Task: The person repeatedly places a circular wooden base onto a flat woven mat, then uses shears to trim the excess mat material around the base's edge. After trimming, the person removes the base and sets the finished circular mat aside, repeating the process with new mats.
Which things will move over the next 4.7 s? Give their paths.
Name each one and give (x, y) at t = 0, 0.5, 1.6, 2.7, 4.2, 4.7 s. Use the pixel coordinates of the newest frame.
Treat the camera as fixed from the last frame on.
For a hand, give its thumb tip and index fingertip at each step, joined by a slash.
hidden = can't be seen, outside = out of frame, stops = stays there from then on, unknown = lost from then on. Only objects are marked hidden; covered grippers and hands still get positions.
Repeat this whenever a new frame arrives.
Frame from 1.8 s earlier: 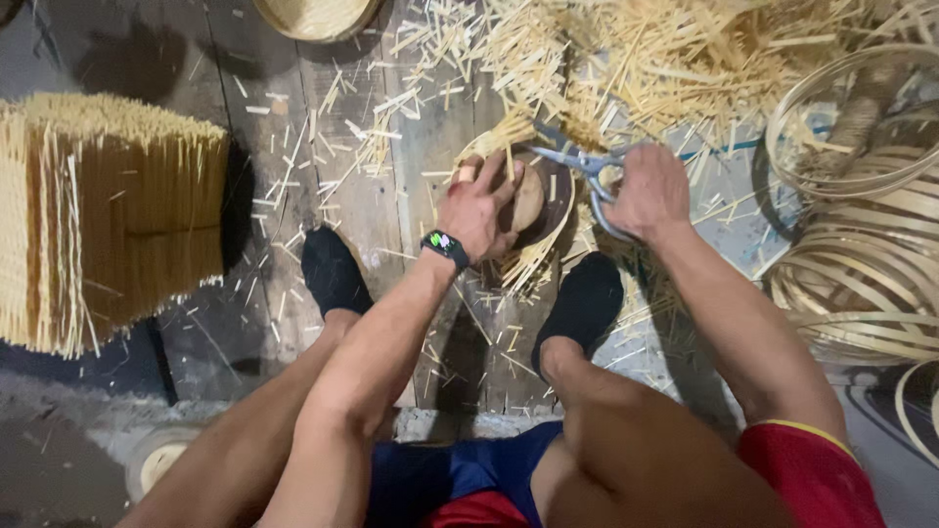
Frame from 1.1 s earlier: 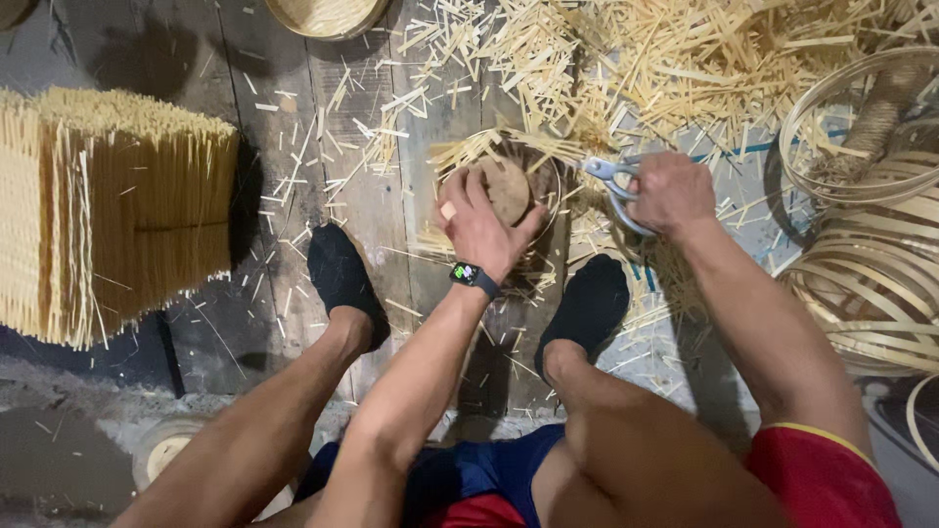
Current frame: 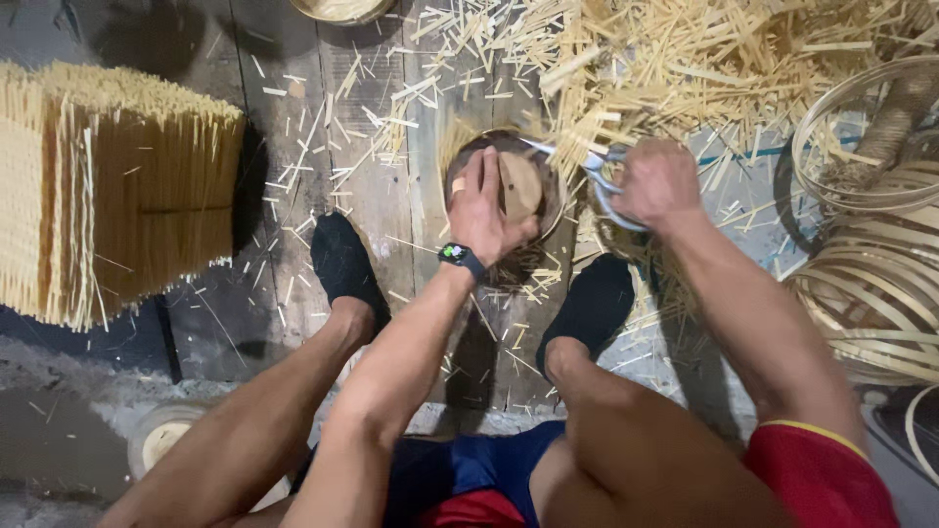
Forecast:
large metal shears: (594, 160) (596, 165) (629, 158) (724, 123) stops
round wooden base: (509, 188) (505, 190) (512, 194) (537, 204) (568, 220) (640, 215)
round woven mat with rim: (467, 144) (496, 132) (510, 194) (543, 199) (507, 189) (478, 169)
left hand: (531, 226)/(488, 149) (541, 221)/(479, 154) (506, 250)/(529, 166) (477, 171)/(475, 169) (463, 156)/(463, 155) (524, 234)/(522, 195)
right hand: (625, 187)/(643, 187) (621, 173)/(637, 163) (639, 177)/(638, 150) (589, 220)/(586, 219) (582, 228)/(576, 190) (667, 231)/(649, 198)

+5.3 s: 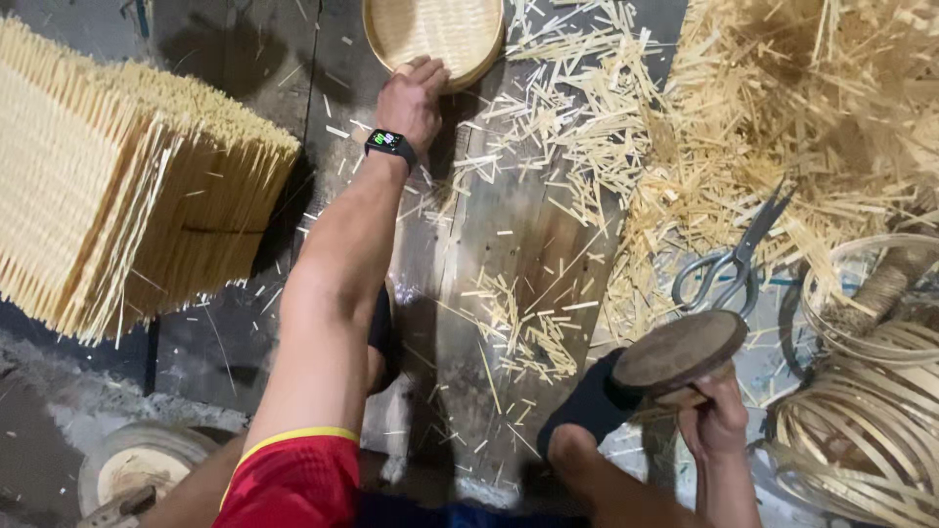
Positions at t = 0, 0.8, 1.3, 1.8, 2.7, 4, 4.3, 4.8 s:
round wooden base: (679, 355) (547, 253) (532, 253) (532, 253) hidden hidden hidden hidden
round woven mat with rim: (433, 25) (435, 58) stops
woven bamboo mat: (37, 176) (37, 176) (37, 176) outside (533, 266) (550, 283) stops
left hand: (425, 98)/(446, 72) (502, 229)/(501, 218) (143, 146)/(52, 110) (42, 161)/outside (468, 260)/(457, 249) (393, 274)/(367, 238) (411, 373)/(398, 349) (432, 359)/(421, 338)
right hand: (706, 375)/(687, 341) (611, 276)/(585, 259) (599, 300)/(589, 295) (606, 301)/(587, 300) (596, 290)/(601, 280) outside outside outside

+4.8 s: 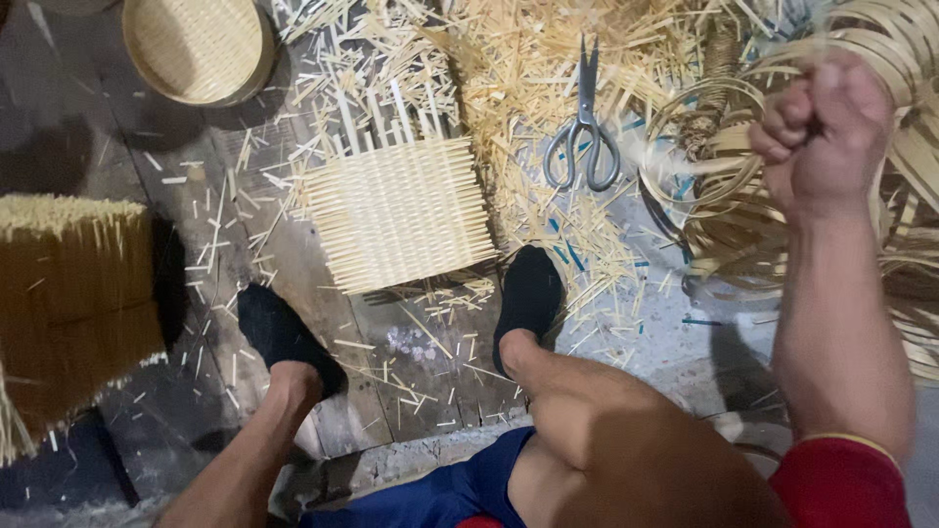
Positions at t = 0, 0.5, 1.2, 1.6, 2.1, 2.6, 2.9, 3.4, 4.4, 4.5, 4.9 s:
woven bamboo mat: (399, 213) (399, 213) (399, 213) (399, 213) (399, 213) (399, 213) (399, 213) (399, 213) (408, 211) (410, 217) (360, 168)
thin bamboo hoop: (734, 110) (452, 156) (384, 174) (373, 194) (396, 212) (402, 206) (402, 210) (395, 204) (409, 211) (410, 219) (413, 176)
left hand: (337, 324)/(328, 314) (340, 131)/(376, 134) (287, 154)/(303, 184) (294, 190)/(293, 187) (339, 223)/(328, 216) (347, 225)/(333, 221) (350, 227)/(336, 223) (364, 160)/(366, 151) (378, 162)/(378, 170) (374, 158)/(380, 163) (397, 232)/(403, 210)
right hand: (815, 68)/(788, 86) (549, 91)/(519, 98) (475, 152)/(463, 161) (446, 173)/(453, 163) (454, 197)/(457, 188) (455, 185)/(457, 178) (460, 185)/(462, 179) (397, 284)/(382, 212) (396, 141)/(397, 150) (416, 120)/(411, 130) (594, 183)/(604, 177)

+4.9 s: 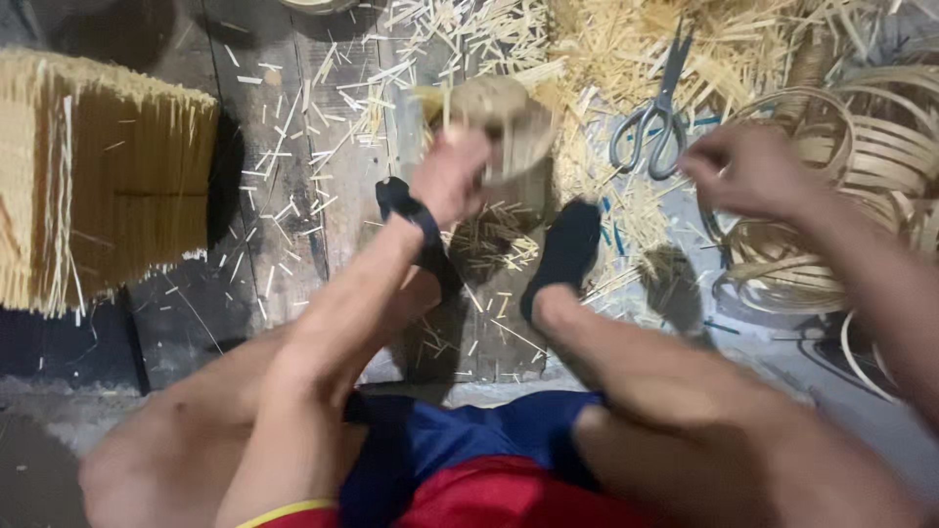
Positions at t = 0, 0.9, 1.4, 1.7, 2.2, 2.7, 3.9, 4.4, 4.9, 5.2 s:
large metal shears: (662, 104) (638, 163) (569, 173) (570, 179) (565, 156) (574, 157) (561, 147) (553, 143) (567, 152) (566, 152)
round wooden base: (496, 126) (483, 164) (476, 162) (485, 163) (497, 171) (489, 169) stops
woven bamboo mat: (448, 114) (534, 174) (526, 193) (534, 210) (529, 231) (487, 175) stops
thin bamboo hoop: (496, 132) (479, 169) (475, 166) (485, 167) (494, 173) (485, 172) (486, 182) stops
left hand: (473, 181)/(487, 160) (503, 203)/(512, 129) (502, 199)/(477, 134) (521, 200)/(489, 140) (509, 215)/(512, 152) (510, 208)/(486, 138) (489, 224)/(500, 148) (506, 216)/(498, 143) (510, 210)/(483, 142) (498, 218)/(507, 146)
right hand: (683, 166)/(689, 164) (613, 189)/(618, 194) (546, 196)/(559, 211) (569, 200)/(595, 180) (590, 178)/(608, 171) (593, 177)/(605, 163) (575, 165)/(595, 140) (577, 163)/(598, 148) (580, 160)/(599, 152) (591, 159)/(608, 154)

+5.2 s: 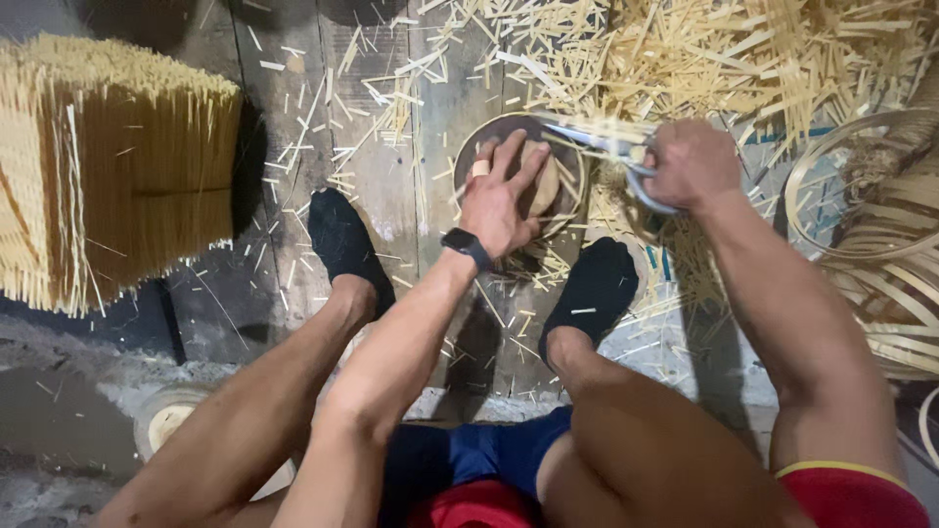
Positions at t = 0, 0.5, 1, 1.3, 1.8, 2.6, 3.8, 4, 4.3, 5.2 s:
large metal shears: (619, 145) (660, 127) (715, 93) stops
round wooden base: (521, 176) (522, 179) (541, 203) (541, 203) (541, 203) (540, 194) (671, 200) (661, 204) (660, 202) (522, 150)
woven bamboo mat: (521, 176) (522, 178) (541, 199) (543, 201) (544, 200) (504, 164) (509, 71) outside outside outside
thin bamboo hoop: (521, 176) (522, 178) (541, 199) (543, 201) (544, 200) (531, 191) (509, 71) outside outside outside
left hand: (527, 226)/(544, 147) (527, 229)/(546, 149) (525, 155)/(517, 137) (529, 155)/(514, 140) (494, 197)/(484, 194) (497, 196)/(495, 176) (498, 169)/(510, 128) (385, 41)/outside outside (50, 28)/outside
right hand: (647, 157)/(670, 151) (657, 155)/(681, 146) (592, 179)/(601, 171) (593, 175)/(600, 174) (596, 215)/(596, 216) (560, 230)/(613, 166) (707, 213)/(684, 176) (698, 218)/(679, 184) (697, 217)/(678, 189) (567, 159)/(552, 145)

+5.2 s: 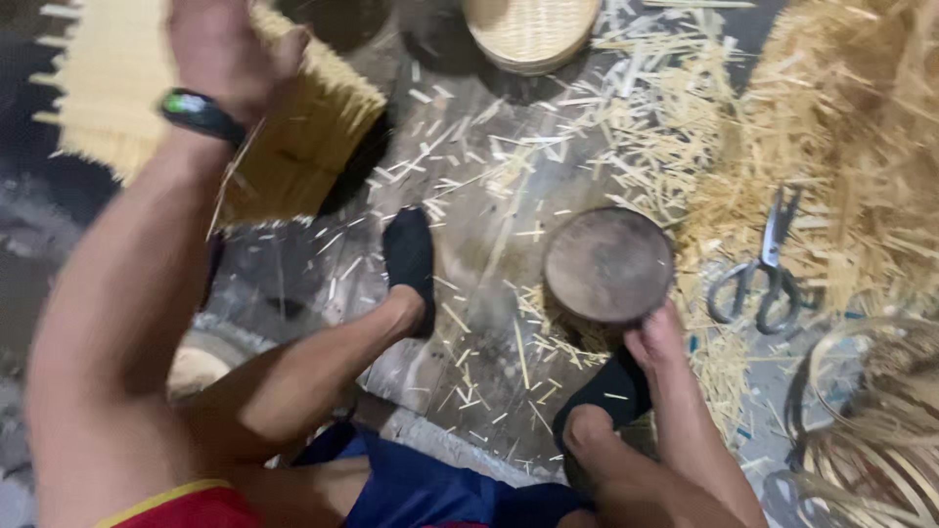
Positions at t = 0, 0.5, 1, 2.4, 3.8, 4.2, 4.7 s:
woven bamboo mat: (117, 81) (182, 109) (152, 117) (607, 276) stops
thin bamboo hoop: hidden hidden hidden (936, 441) (643, 292) (609, 273) (600, 270)
left hand: (295, 44)/(268, 9) (217, 109)/(181, 100) (336, 141)/(354, 98) (528, 228)/(489, 179) (565, 214)/(580, 245) (543, 232)/(545, 225) (542, 243)/(534, 234)
right hand: (644, 287)/(631, 269) (630, 317)/(619, 316) (694, 321)/(670, 307) (896, 468)/(901, 458) (772, 282)/(739, 314) (682, 291)/(688, 281) (664, 291)/(670, 283)

